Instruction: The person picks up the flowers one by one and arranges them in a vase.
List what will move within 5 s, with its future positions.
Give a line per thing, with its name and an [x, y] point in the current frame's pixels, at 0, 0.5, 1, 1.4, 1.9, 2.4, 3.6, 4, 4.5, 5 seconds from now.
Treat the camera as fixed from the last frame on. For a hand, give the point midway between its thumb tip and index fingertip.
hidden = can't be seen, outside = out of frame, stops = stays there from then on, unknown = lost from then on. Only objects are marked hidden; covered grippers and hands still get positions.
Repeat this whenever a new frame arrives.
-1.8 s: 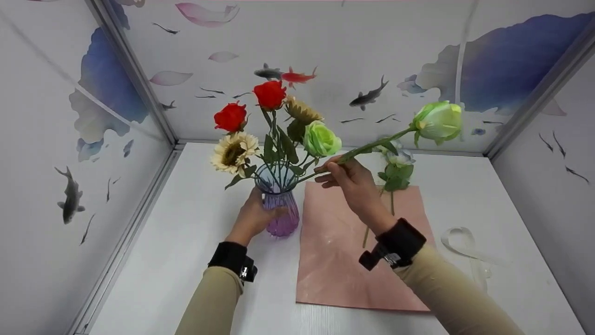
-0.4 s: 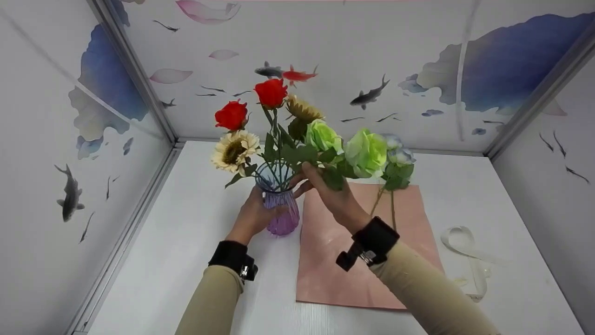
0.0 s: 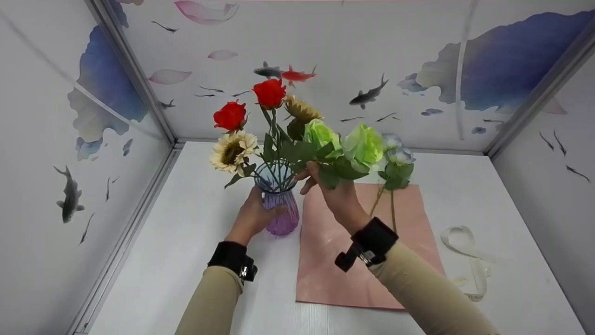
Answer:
green rose: [350, 156] [339, 157] [339, 152] [335, 147] [334, 146] [329, 158] stops
right hand: [310, 164] [306, 171] [307, 165] [305, 163] [301, 168] [314, 185] [381, 205] [390, 212] [392, 216] [391, 218]

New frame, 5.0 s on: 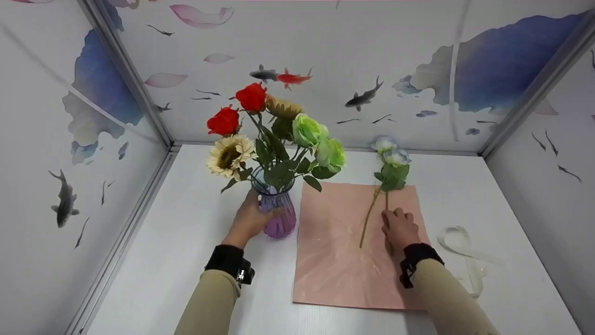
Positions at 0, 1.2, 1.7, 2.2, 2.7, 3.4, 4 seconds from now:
pale blue rose: [392, 178] [389, 176] [392, 171] [410, 161] [433, 162] [432, 152] [434, 140]
right hand: [387, 219] [392, 220] [390, 222] [389, 215] [376, 204] [357, 190] [340, 177]

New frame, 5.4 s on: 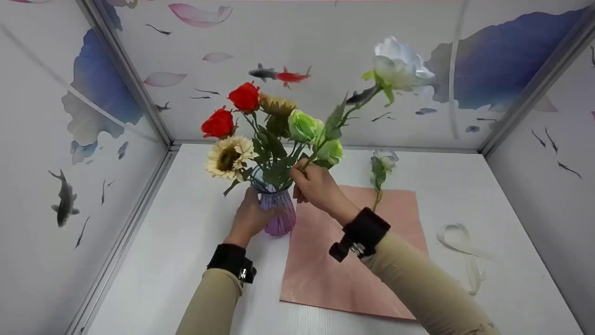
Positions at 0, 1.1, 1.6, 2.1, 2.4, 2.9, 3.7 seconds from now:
pale blue rose: [358, 104] [349, 125] [337, 133] [333, 142] [332, 140] [339, 134] [333, 126]
right hand: [295, 175] [309, 154] [302, 172] [298, 180] stops

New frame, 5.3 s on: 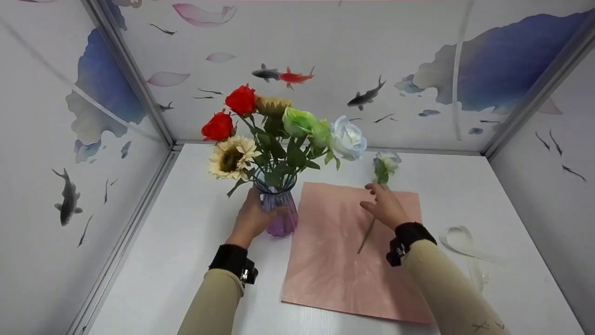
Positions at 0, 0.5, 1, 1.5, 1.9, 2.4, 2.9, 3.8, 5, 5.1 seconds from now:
pale blue rose: [382, 181] [382, 181] [382, 181] [381, 183] [384, 186] [400, 194] [401, 194] [404, 194] [410, 166] [410, 164]
right hand: [367, 196] [381, 205] [385, 210] [380, 210] [385, 217] [383, 222] [384, 216] [399, 210] [386, 180] [384, 178]

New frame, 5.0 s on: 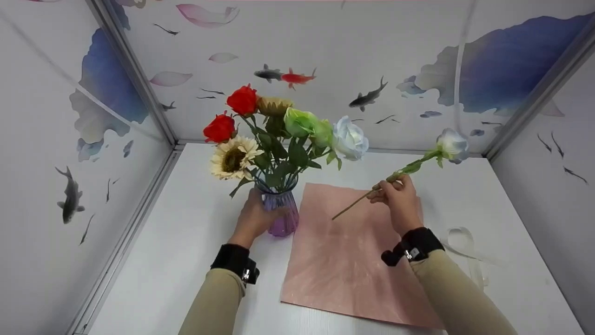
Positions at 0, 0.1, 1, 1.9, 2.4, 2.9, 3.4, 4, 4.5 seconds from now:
pale blue rose: [411, 167] [411, 166] [418, 153] [413, 137] [396, 132] [371, 132] [358, 137] [337, 153] [335, 168]
right hand: [387, 181] [385, 179] [377, 164] [356, 156] [345, 151] [327, 159] [318, 167] [301, 185] [298, 190]

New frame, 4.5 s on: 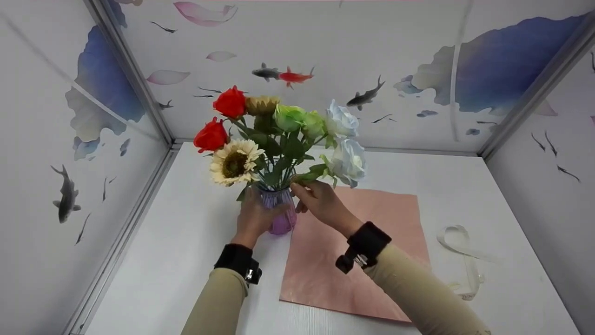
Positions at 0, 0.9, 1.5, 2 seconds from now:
pale blue rose: [333, 167] [312, 160] stops
right hand: [295, 189] [312, 179] [311, 185] [335, 192]

